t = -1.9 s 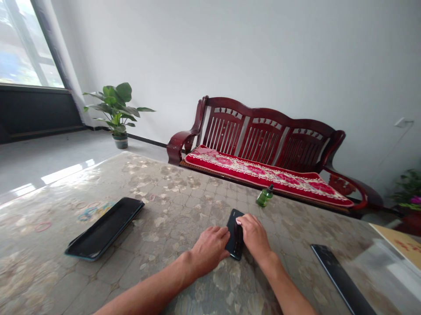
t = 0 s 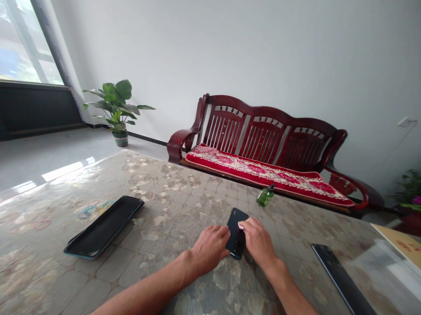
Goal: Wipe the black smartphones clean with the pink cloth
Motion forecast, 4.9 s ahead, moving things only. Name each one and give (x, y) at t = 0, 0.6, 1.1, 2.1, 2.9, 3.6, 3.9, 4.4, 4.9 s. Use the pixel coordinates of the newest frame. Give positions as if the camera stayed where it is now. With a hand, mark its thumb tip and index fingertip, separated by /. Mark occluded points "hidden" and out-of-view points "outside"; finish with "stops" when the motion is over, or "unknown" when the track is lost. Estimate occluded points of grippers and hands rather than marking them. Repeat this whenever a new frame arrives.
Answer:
small pink cloth: (241, 226) (237, 223) (235, 220) (233, 217) (246, 216) (239, 230) (240, 219) (237, 214) (234, 213)
right hand: (247, 228)/(238, 228) (242, 225)/(234, 225) (240, 222)/(233, 222) (238, 218)/(231, 219) (252, 220)/(244, 218) (246, 233)/(236, 233) (246, 221)/(237, 222) (243, 217)/(235, 219) (239, 217)/(232, 218)

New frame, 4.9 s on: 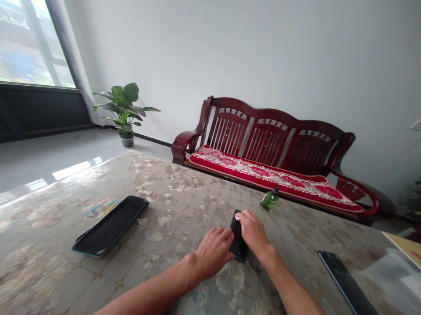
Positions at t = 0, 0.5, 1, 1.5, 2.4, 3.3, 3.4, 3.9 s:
small pink cloth: (237, 216) (235, 217) (236, 222) (236, 231) (242, 228) (242, 232) stops
left hand: (234, 257)/(233, 244) (234, 256)/(232, 244) (234, 256)/(232, 244) (234, 256)/(234, 240) (233, 255)/(232, 243) (234, 255)/(234, 241) (234, 253)/(232, 242) (231, 231)/(245, 225)
right hand: (243, 220)/(236, 220) (241, 219)/(234, 220) (242, 223)/(234, 225) (243, 233)/(234, 234) (249, 230)/(239, 230) (247, 234)/(238, 231) stops

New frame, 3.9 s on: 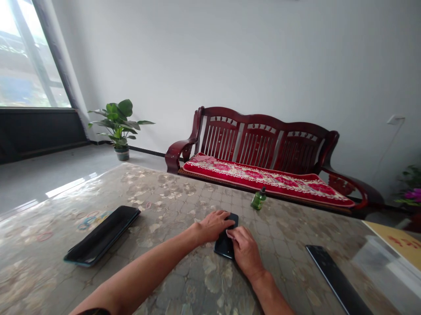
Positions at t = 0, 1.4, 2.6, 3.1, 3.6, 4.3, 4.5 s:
black smartphone: (226, 237) (222, 236) (219, 235) stops
small pink cloth: (230, 234) (234, 233) (238, 231) (235, 227) (235, 225) (222, 226) (222, 228)
left hand: (221, 233)/(235, 226) (215, 247)/(209, 228) (211, 246)/(209, 229) stops
right hand: (233, 235)/(226, 235) (239, 235)/(231, 234) (243, 233)/(235, 233) (240, 229)/(233, 229) (239, 228)/(232, 228) (228, 228)/(221, 229) (227, 230)/(219, 230)

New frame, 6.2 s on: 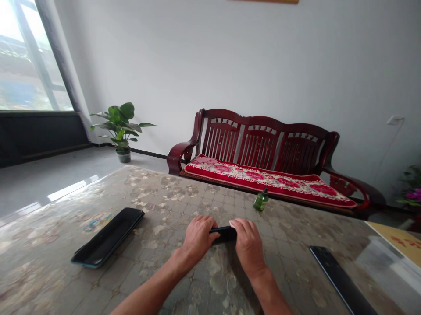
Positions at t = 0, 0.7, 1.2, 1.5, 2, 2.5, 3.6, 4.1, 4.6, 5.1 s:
black smartphone: (223, 234) (223, 234) (223, 234) (223, 235) (238, 232) (241, 222) (236, 220) (231, 224) (229, 225) (211, 236)
small pink cloth: (232, 224) (235, 225) (238, 225) (235, 225) (244, 222) (250, 215) (253, 212) (243, 214) (241, 215) (220, 230)
left hand: (217, 234)/(214, 232) (217, 233)/(214, 231) (216, 233)/(213, 231) (216, 234)/(214, 232) (237, 232)/(235, 229) (240, 222)/(237, 222) (231, 215)/(231, 214) (232, 217)/(231, 217) (223, 220)/(223, 219) (207, 239)/(204, 241)
right hand: (238, 227)/(230, 223) (240, 229)/(232, 224) (243, 229)/(235, 224) (240, 230)/(232, 224) (249, 228)/(241, 223) (256, 220)/(248, 213) (259, 217)/(251, 209) (249, 219)/(240, 211) (247, 220)/(238, 211) (227, 234)/(217, 228)

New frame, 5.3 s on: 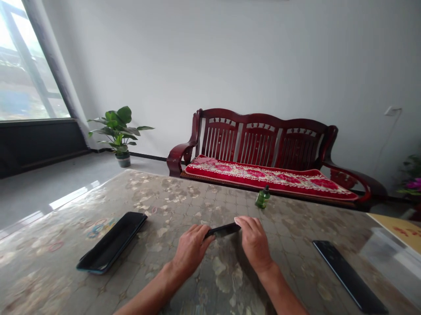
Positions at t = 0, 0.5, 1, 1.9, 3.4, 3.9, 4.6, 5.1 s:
black smartphone: (218, 231) (219, 233) (218, 235) (219, 233) (230, 250) (234, 254) stops
small pink cloth: (237, 220) (239, 221) (237, 226) (235, 224) (243, 221) (234, 217) (236, 230) (231, 226)
left hand: (212, 235)/(210, 238) (211, 238)/(211, 242) (209, 239)/(209, 241) (210, 238)/(209, 238) (226, 283)/(229, 258) (229, 282)/(237, 265) (231, 288)/(237, 267) (230, 287)/(235, 264)
right hand: (243, 226)/(235, 219) (246, 226)/(235, 220) (245, 230)/(234, 222) (241, 228)/(232, 222) (243, 223)/(240, 218) (236, 220)/(232, 215) (239, 232)/(232, 230) (237, 228)/(229, 230)

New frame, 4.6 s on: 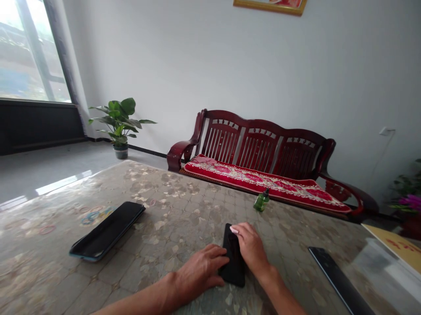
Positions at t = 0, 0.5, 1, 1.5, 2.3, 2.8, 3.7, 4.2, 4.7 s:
small pink cloth: (234, 230) (229, 226) (229, 226) (232, 228) (236, 233) (237, 234) (239, 241) (238, 243) (234, 243)
right hand: (238, 232)/(230, 230) (235, 229)/(227, 230) (235, 230)/(226, 230) (237, 230)/(229, 232) (243, 236)/(233, 236) (245, 236)/(234, 237) (247, 242)/(237, 244) (246, 244)/(235, 247) (241, 244)/(230, 245)

